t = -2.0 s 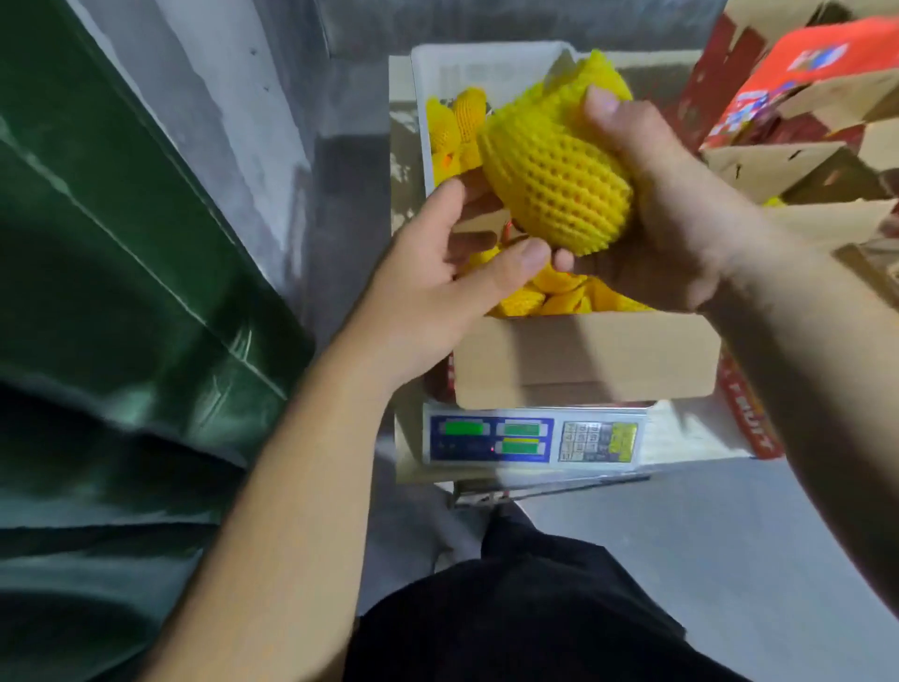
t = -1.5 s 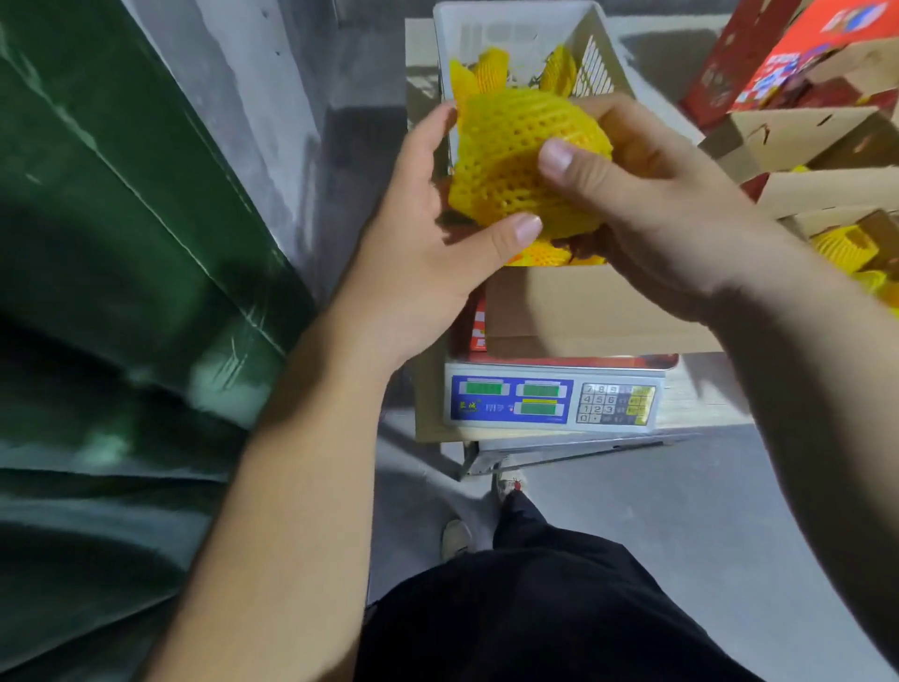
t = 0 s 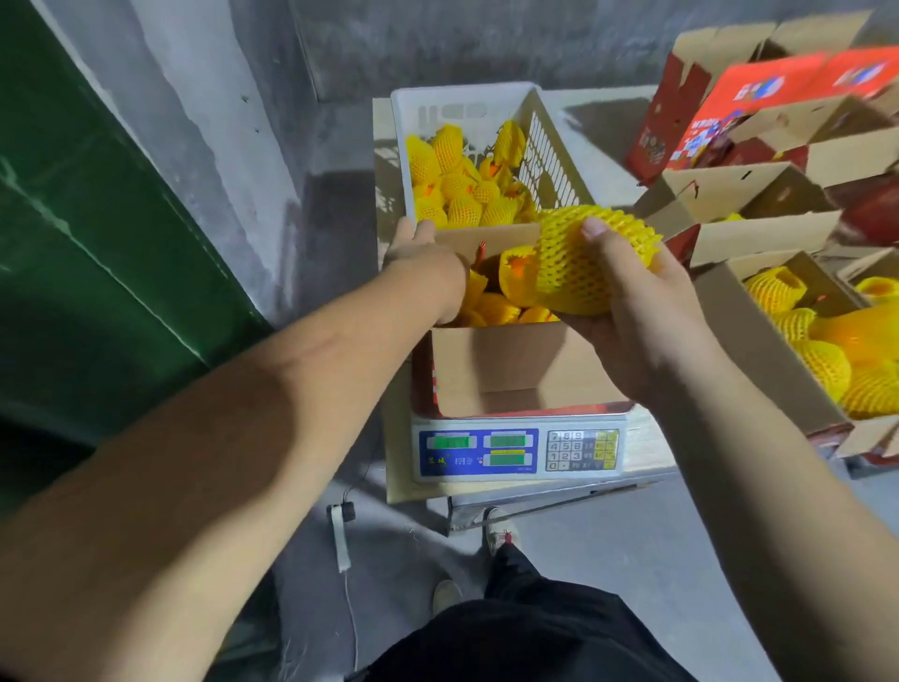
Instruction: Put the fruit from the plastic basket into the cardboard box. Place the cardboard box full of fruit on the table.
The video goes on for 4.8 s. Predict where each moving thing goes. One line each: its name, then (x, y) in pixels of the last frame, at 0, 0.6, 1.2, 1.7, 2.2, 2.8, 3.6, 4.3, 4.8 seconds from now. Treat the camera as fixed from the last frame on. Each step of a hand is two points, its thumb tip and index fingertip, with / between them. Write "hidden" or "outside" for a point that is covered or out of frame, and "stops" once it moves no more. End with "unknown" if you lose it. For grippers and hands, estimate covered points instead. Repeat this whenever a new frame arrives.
open red cardboard fruit box: (527, 323) (527, 323) (527, 323) (527, 323) (527, 323) (527, 323) (527, 323) (530, 330) (636, 303)
fruit in yellow foam net: (590, 260) (609, 270) (628, 180) (702, 304) stops
fruit in yellow foam net: (471, 288) (471, 284) (447, 208) (429, 223) (457, 245) (488, 262) hidden hidden hidden
left hand: (433, 305)/(437, 267) (437, 321)/(458, 262) (476, 250)/(443, 186) (475, 237)/(412, 183) (506, 286)/(435, 212) (480, 319)/(449, 202) (497, 200)/(497, 175) (433, 293)/(434, 263) (545, 206)/(578, 183)
right hand: (585, 225)/(574, 224) (615, 231)/(611, 227) (639, 146)/(662, 144) (491, 279)/(502, 180) (467, 316)/(455, 224) (457, 279)/(468, 247) (519, 156)/(538, 106) (645, 285)/(632, 234) (792, 322)/(823, 256)

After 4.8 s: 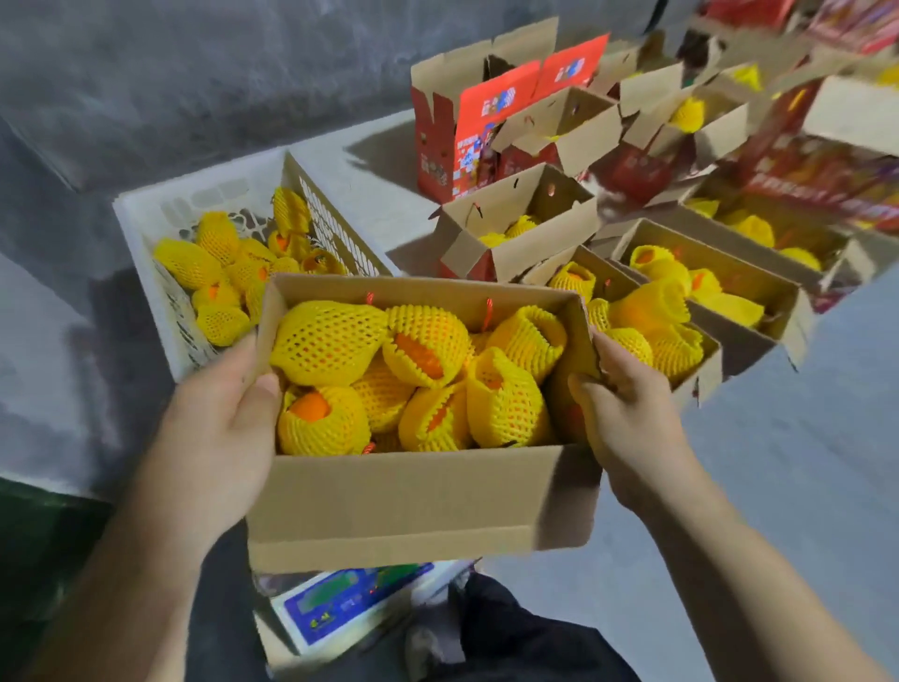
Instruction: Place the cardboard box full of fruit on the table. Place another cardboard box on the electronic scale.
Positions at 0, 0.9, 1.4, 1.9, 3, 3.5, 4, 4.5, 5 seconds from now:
open red cardboard fruit box: (424, 415) (541, 398) (538, 391) (555, 380) (526, 397) (554, 400) (552, 390) stops
open red cardboard fruit box: (517, 232) (517, 232) (517, 232) (517, 232) (517, 232) (517, 232) (518, 225) (528, 201) (476, 160)
left hand: (268, 365)/(300, 320) (483, 330)/(490, 303) (516, 437)/(487, 388) (535, 412)/(506, 374) (514, 432)/(460, 388) (533, 311)/(530, 281) (488, 245)/(450, 230) (477, 235)/(484, 220) unknown
right hand: (574, 369)/(564, 319) (598, 454)/(646, 415) (548, 422)/(568, 384) (555, 412)/(563, 419) (591, 409)/(606, 363) (577, 306)/(579, 277) (564, 215)/(569, 198) (607, 173)/(607, 181) (613, 119)/(627, 125)

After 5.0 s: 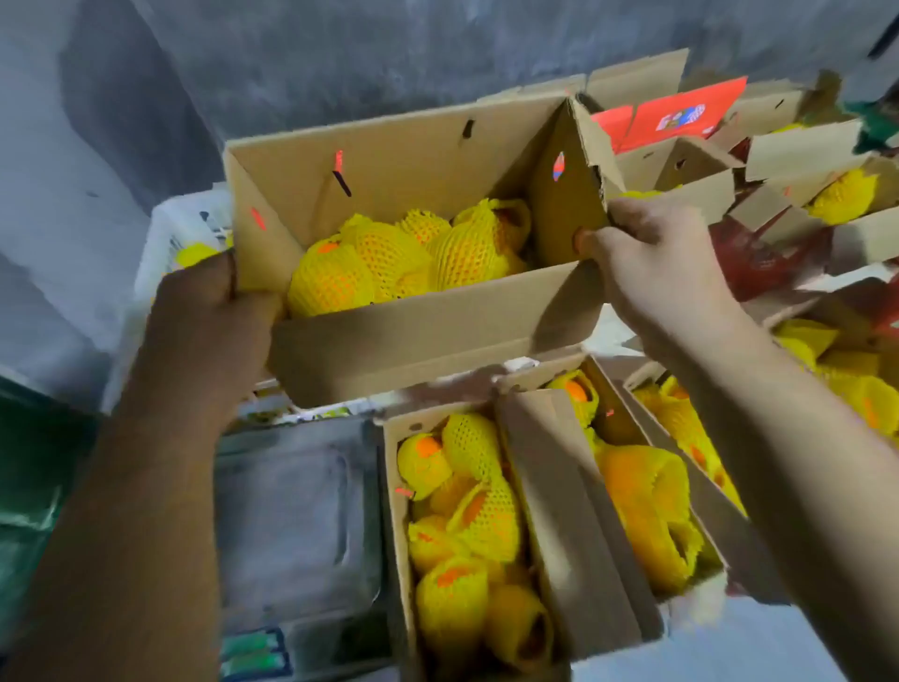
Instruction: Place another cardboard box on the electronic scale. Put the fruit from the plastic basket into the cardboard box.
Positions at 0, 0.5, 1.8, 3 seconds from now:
open red cardboard fruit box: (419, 253) (178, 522) (259, 500) (259, 500)
right hand: (597, 241)/(601, 258) (259, 527)/(286, 545) (37, 643)/(54, 591) (267, 400)/(256, 374)

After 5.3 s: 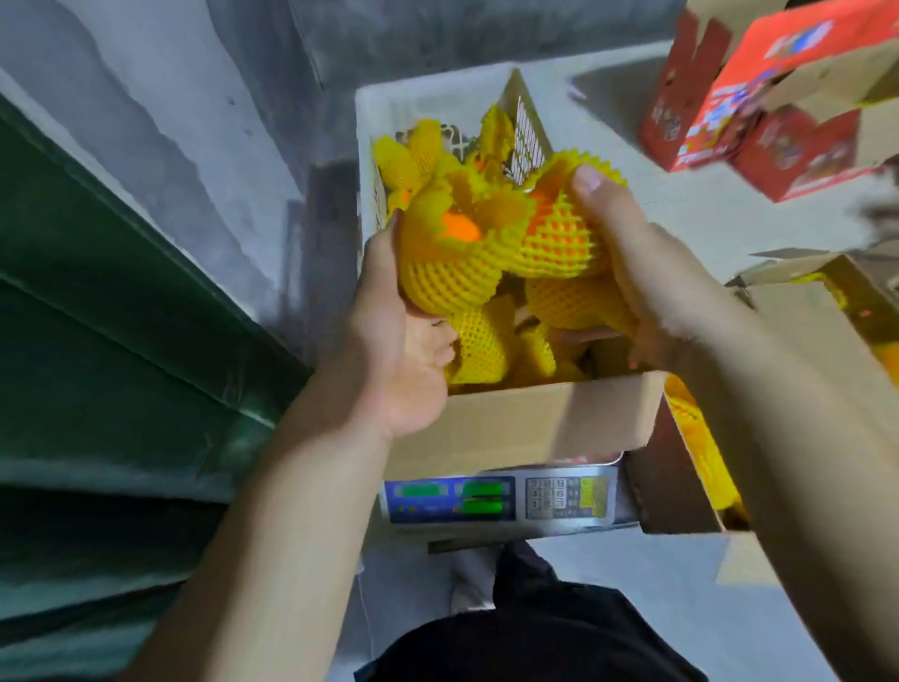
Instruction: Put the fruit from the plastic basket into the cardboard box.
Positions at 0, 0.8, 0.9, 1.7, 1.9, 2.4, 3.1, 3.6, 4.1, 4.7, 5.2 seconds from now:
fruit in yellow foam net: (457, 239) (447, 299) (414, 344) stops
fruit in yellow foam net: (562, 218) (563, 245) (573, 235) (404, 228) (480, 266) (483, 367) stops
fruit in yellow foam net: (576, 300) (573, 349) (577, 344) (548, 312) (589, 277) (574, 355) stops
fruit in yellow foam net: (481, 224) (481, 224) (481, 224) (481, 224) (481, 224) (481, 224) (481, 224) (481, 224) (481, 224) (480, 237) (459, 174)
left hand: (417, 224)/(463, 274) (434, 284)/(389, 256) (422, 274)/(385, 236) (403, 279)/(357, 240) (484, 303)/(434, 225) (393, 302)/(401, 274) (392, 283)/(407, 263) (439, 182)/(451, 182) (436, 264)/(442, 238) (449, 280)/(442, 241) (451, 227)/(443, 210)
right hand: (556, 185)/(529, 249) (571, 236)/(546, 284) (578, 229)/(550, 271) (524, 283)/(522, 254) (570, 244)/(586, 220) (516, 310)/(546, 220) (450, 299)/(448, 253) (507, 188)/(502, 169) (508, 243)/(494, 220) (493, 248)/(504, 233) (463, 191)/(463, 156)

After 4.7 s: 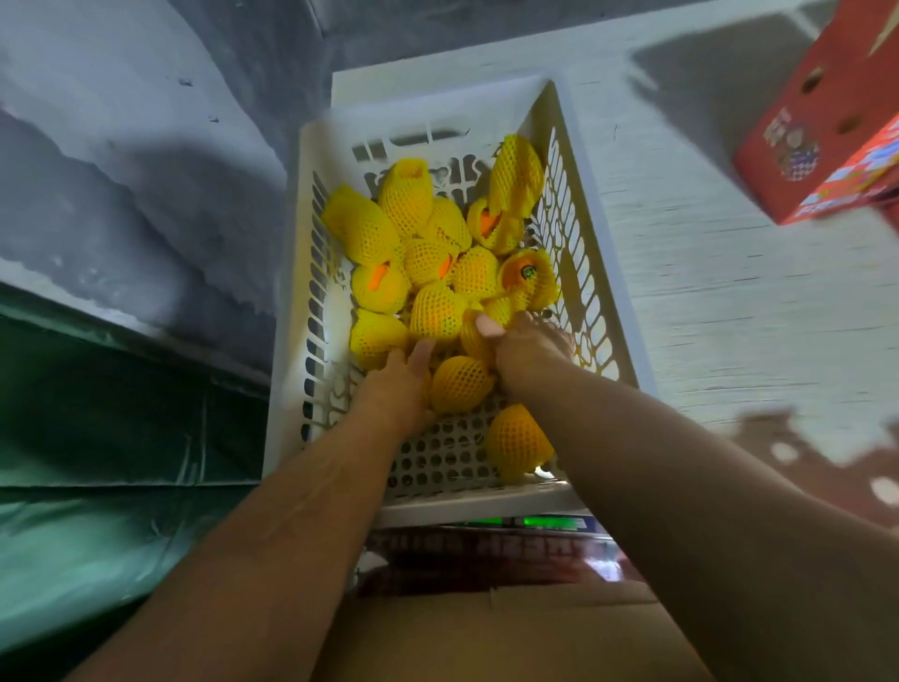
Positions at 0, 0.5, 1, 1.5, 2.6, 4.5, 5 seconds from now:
fruit in yellow foam net: hidden (424, 356) (312, 461) outside hidden hidden hidden
fruit in yellow foam net: (485, 330) (442, 289) (501, 353) hidden outside hidden outside
fruit in yellow foam net: hidden (492, 359) (548, 476) hidden outside outside outside
left hand: (433, 414)/(427, 346) (428, 375)/(417, 343) (336, 525)/(315, 425) outside outside unknown
right hand: (501, 355)/(521, 325) (445, 326)/(448, 261) (474, 419)/(532, 303) unknown

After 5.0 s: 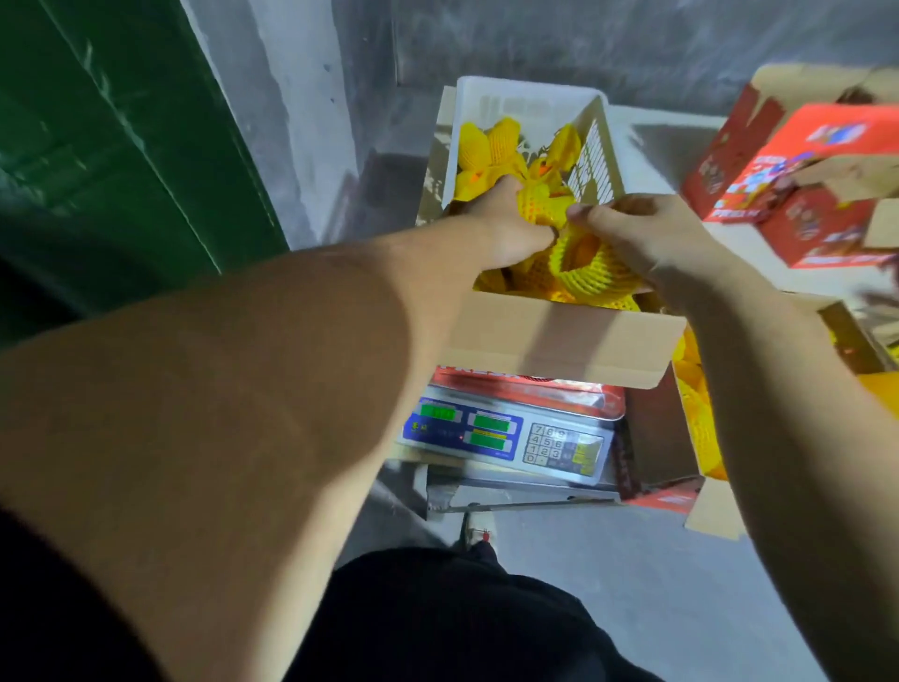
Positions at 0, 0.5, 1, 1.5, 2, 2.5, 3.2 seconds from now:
fruit in yellow foam net: (541, 208) (532, 231) (518, 222) (528, 212) hidden hidden (513, 270)
fruit in yellow foam net: (597, 263) (607, 243) (586, 225) (583, 226) (580, 217) (566, 217) (589, 285)
left hand: (548, 231)/(516, 185) (556, 252)/(522, 207) (524, 260)/(503, 198) (550, 248)/(511, 184) (579, 272)/(547, 232) (566, 267)/(544, 218) (507, 221)/(523, 212)
right hand: (568, 204)/(582, 233) (597, 185)/(589, 217) (570, 221)/(560, 222) (592, 187)/(554, 211) (556, 211)/(564, 220) (565, 197)/(537, 209) (586, 240)/(625, 196)

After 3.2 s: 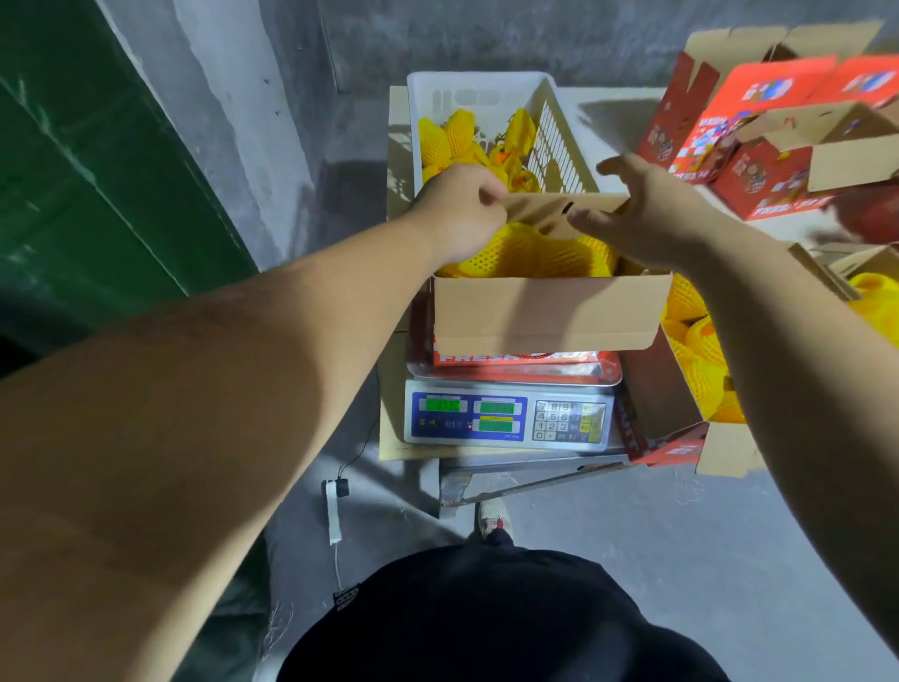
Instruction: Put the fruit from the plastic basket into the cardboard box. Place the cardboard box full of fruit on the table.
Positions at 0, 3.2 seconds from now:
open red cardboard fruit box: (545, 284) (832, 113)
left hand: (491, 206)/(503, 196) (796, 205)/(775, 204)
right hand: (569, 214)/(597, 167) (815, 80)/(806, 83)

